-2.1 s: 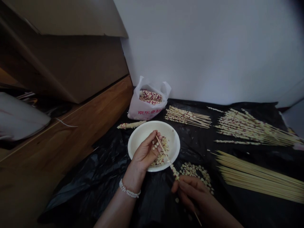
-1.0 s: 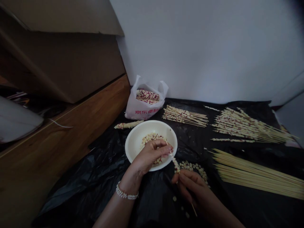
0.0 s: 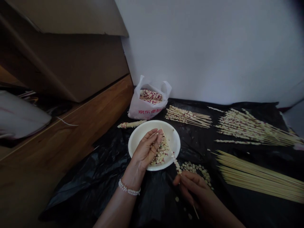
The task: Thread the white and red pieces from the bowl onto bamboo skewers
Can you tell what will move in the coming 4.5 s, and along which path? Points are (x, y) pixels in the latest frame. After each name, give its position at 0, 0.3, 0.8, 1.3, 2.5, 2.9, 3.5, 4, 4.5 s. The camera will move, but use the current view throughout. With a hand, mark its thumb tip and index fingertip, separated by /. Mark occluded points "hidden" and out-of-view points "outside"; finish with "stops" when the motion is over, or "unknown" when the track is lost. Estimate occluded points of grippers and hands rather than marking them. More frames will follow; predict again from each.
bamboo skewer with white and red pieces: (179, 170) (176, 173) (174, 174) (174, 173) (176, 173) (177, 173) (183, 167) (185, 163) (184, 163)
left hand: (157, 136)/(156, 128) (151, 133)/(152, 127) (151, 133)/(149, 126) (150, 133)/(148, 126) (151, 130)/(153, 128) (152, 129)/(154, 129) (176, 145)/(174, 150) (162, 143)/(161, 133) (152, 134)/(153, 129)
right hand: (179, 175)/(174, 187) (177, 179)/(172, 192) (175, 180)/(171, 195) (176, 180)/(171, 195) (177, 179)/(174, 194) (178, 178)/(174, 192) (183, 171)/(175, 180) (186, 166)/(178, 175) (184, 169)/(178, 176)

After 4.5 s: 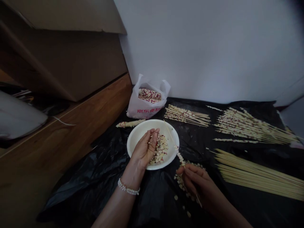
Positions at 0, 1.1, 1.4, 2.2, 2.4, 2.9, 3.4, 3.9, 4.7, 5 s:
bamboo skewer with white and red pieces: (183, 162) (174, 173) (174, 172) (173, 173) (173, 173) (175, 171) (177, 165) (177, 166) (178, 165) (180, 163)
left hand: (150, 134)/(152, 129) (151, 132)/(151, 129) (152, 133)/(151, 127) (152, 130)/(150, 128) (153, 130)/(151, 129) (149, 128)/(153, 126) (149, 129)/(150, 126) (151, 128)/(152, 128) (158, 132)/(159, 132) (167, 138)/(167, 139)
right hand: (183, 168)/(177, 175) (175, 179)/(170, 191) (175, 180)/(170, 191) (175, 181)/(170, 193) (175, 181)/(169, 194) (176, 179)/(173, 191) (180, 169)/(175, 179) (181, 170)/(175, 181) (181, 169)/(176, 178) (183, 167)/(177, 176)

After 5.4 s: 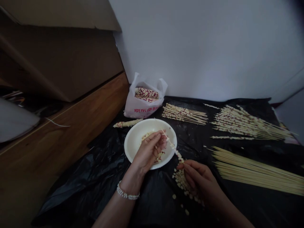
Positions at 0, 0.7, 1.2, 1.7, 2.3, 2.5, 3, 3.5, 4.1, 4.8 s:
bamboo skewer with white and red pieces: (181, 160) (179, 162) (173, 167) (172, 170) (171, 170) (171, 170) (171, 170) (171, 170) (176, 163) (179, 162)
left hand: (161, 138)/(162, 132) (143, 130)/(148, 128) (142, 130)/(144, 126) (142, 131)/(144, 127) (144, 130)/(146, 127) (144, 130)/(145, 127) (145, 130)/(147, 127) (146, 130)/(148, 128) (159, 136)/(162, 134) (160, 137)/(167, 133)
right hand: (183, 163)/(177, 170) (181, 167)/(175, 174) (176, 174)/(172, 185) (173, 176)/(170, 186) (172, 176)/(169, 186) (173, 176)/(169, 186) (173, 176)/(169, 186) (173, 175)/(168, 183) (177, 169)/(171, 175) (180, 166)/(173, 170)

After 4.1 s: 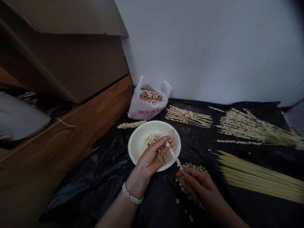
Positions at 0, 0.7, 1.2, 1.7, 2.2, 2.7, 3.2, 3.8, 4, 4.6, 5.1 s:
bamboo skewer with white and red pieces: (180, 166) (184, 165) (181, 166) (181, 167) (179, 168) (177, 173) stops
left hand: (164, 138)/(167, 137) (164, 139)/(171, 136) (153, 134)/(157, 132) (149, 134)/(154, 129) (147, 133)/(150, 130) (149, 133)/(149, 127) (149, 133)/(148, 125) (150, 132)/(150, 128) (151, 132)/(151, 128) (147, 131)/(149, 127) (149, 131)/(151, 129)
right hand: (181, 172)/(174, 178) (185, 170)/(177, 173) (183, 172)/(176, 176) (182, 172)/(174, 178) (181, 174)/(173, 180) (178, 179)/(172, 186) stops

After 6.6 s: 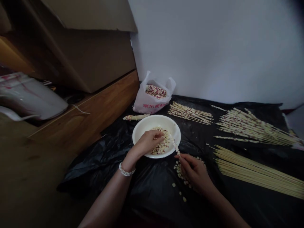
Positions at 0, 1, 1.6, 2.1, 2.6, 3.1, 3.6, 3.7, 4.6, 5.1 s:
bamboo skewer with white and red pieces: (179, 153) (181, 152) (179, 154) (175, 157) (173, 160) stops
left hand: (165, 139)/(167, 137) (164, 125)/(164, 131) (157, 121)/(160, 119) (156, 122)/(157, 119) stops
right hand: (178, 157)/(174, 158) (180, 158)/(175, 158) (180, 158)/(174, 163) (176, 162)/(170, 168) (174, 164)/(168, 171) stops

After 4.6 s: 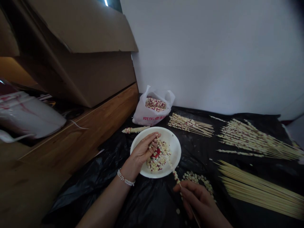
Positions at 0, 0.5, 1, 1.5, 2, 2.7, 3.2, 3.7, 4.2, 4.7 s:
bamboo skewer with white and red pieces: (178, 180) (177, 180) (177, 179) (177, 180) (177, 180) (179, 179) (183, 173) (179, 176) (178, 177) (177, 180)
handful of white and red pieces: (153, 146) (153, 146) (153, 146) (153, 146) (153, 147) (156, 153) (160, 153) (154, 145) stops
left hand: (157, 136)/(157, 133) (157, 137)/(157, 133) (158, 135)/(158, 132) (158, 135)/(158, 135) (160, 136)/(159, 136) (167, 144)/(166, 148) (166, 144)/(168, 143) (157, 139)/(157, 131) stops
right hand: (179, 185)/(173, 193) (179, 186)/(172, 193) (179, 185)/(172, 192) (179, 185)/(172, 192) (180, 186)/(171, 193) (180, 183)/(172, 189) (184, 178)/(175, 182) (181, 182)/(173, 188) (181, 183)/(172, 189) (178, 185)/(171, 193)

